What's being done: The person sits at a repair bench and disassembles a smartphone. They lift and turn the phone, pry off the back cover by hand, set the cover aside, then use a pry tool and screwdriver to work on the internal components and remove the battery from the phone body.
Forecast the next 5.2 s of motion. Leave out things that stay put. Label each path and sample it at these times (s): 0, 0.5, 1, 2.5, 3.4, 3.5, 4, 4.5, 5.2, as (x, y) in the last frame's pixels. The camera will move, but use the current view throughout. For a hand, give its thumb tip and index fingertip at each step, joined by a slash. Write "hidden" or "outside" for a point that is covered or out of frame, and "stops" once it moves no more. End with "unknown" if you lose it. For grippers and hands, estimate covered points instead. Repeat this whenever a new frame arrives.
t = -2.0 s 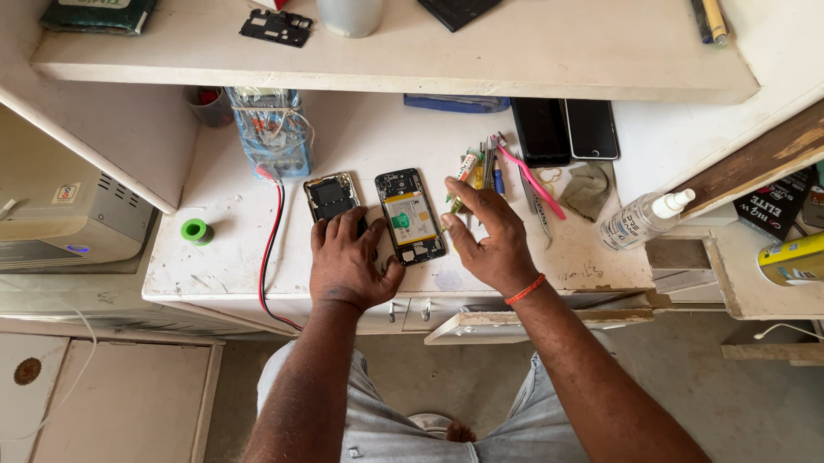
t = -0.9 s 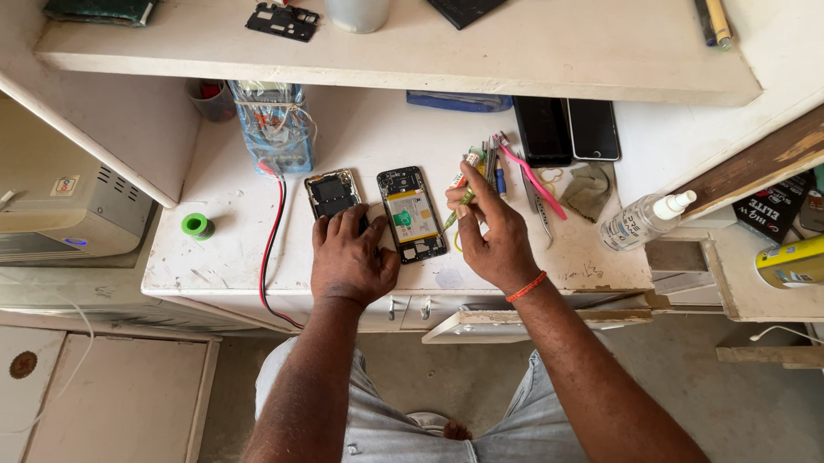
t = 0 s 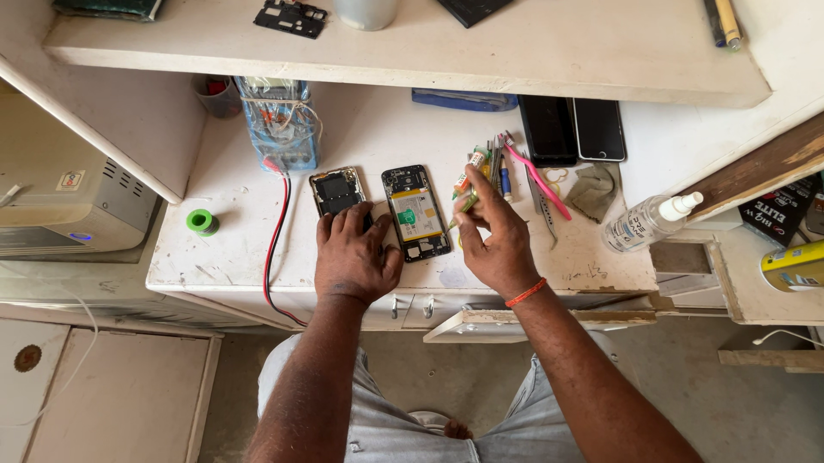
green precision screwdriver: (465, 207) (469, 206) (471, 208) (503, 208) (468, 218) (466, 218) (453, 218) (452, 219) (458, 214)
right hand: (456, 217)/(470, 167) (455, 218)/(471, 169) (466, 215)/(482, 166) (497, 211)/(526, 172) (460, 226)/(474, 176) (458, 226)/(470, 177) (437, 235)/(441, 194) (446, 229)/(441, 188) (451, 219)/(458, 176)

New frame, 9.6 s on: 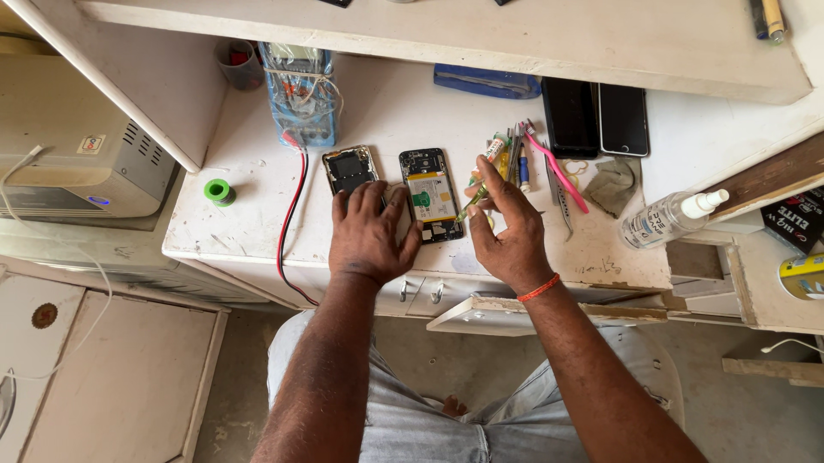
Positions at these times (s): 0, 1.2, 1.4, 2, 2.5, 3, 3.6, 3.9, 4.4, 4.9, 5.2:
green precision screwdriver: (475, 199) (475, 197) (477, 198) (482, 198) (484, 202) (475, 205) (462, 210) (463, 211) (469, 207) stops
right hand: (471, 209)/(480, 159) (469, 206)/(481, 155) (468, 206)/(481, 158) (475, 206)/(495, 155) (474, 211)/(496, 161) (465, 215)/(482, 167) (448, 223)/(458, 182) (451, 218)/(457, 184) (455, 221)/(468, 178) (468, 216)/(471, 172) (466, 211)/(467, 166)

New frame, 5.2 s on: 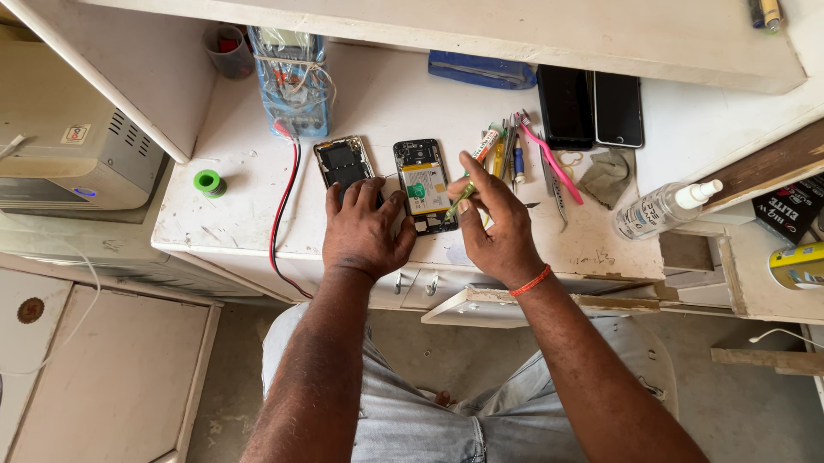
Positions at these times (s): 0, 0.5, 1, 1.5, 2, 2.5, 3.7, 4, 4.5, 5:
right hand: (459, 203)/(461, 156) (445, 212)/(459, 160) (453, 205)/(466, 151) (449, 202)/(458, 155) (453, 203)/(450, 155) (447, 205)/(469, 149) (454, 208)/(465, 158) stops

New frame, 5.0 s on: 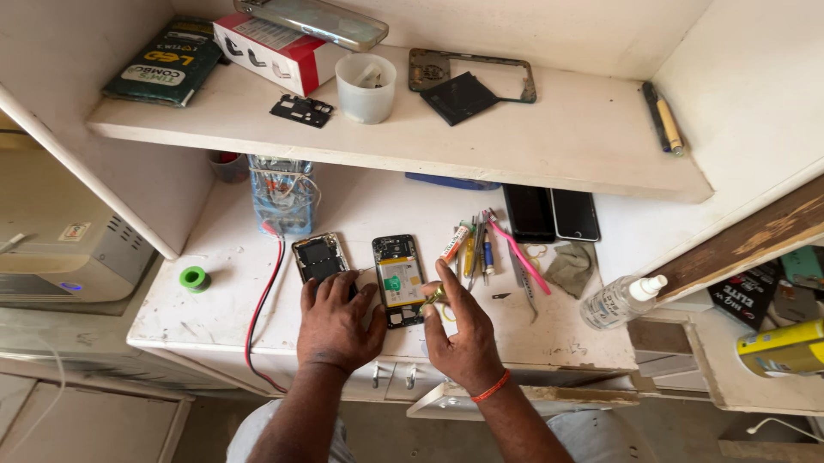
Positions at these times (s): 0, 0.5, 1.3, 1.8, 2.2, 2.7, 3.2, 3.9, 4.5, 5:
green precision screwdriver: (435, 295) (448, 291) (414, 297) (413, 298) (413, 298) (415, 298) (414, 296) (403, 300) stops
right hand: (427, 308)/(439, 261) (436, 299)/(455, 254) (403, 311)/(418, 264) (402, 312)/(415, 267) (401, 313)/(414, 269) (404, 312)/(418, 267) (402, 311)/(416, 267) (390, 317)/(397, 278) (402, 308)/(395, 271) (399, 309)/(397, 266)

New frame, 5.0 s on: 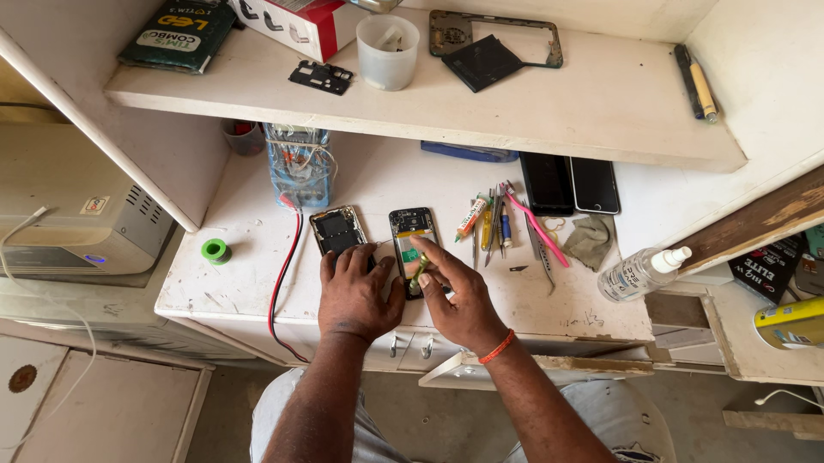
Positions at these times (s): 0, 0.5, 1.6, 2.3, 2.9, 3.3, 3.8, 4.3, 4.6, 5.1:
green precision screwdriver: (421, 268) (425, 266) (428, 266) (425, 268) (424, 266) (428, 265) (427, 268) (428, 265) (433, 263) (472, 254)
right hand: (417, 280)/(414, 238) (415, 274)/(417, 231) (425, 271)/(427, 226) (421, 278)/(424, 231) (419, 278)/(427, 230) (421, 277)/(430, 233) (421, 278)/(428, 234) (420, 278)/(434, 229) (429, 274)/(444, 227) (465, 263)/(486, 221)

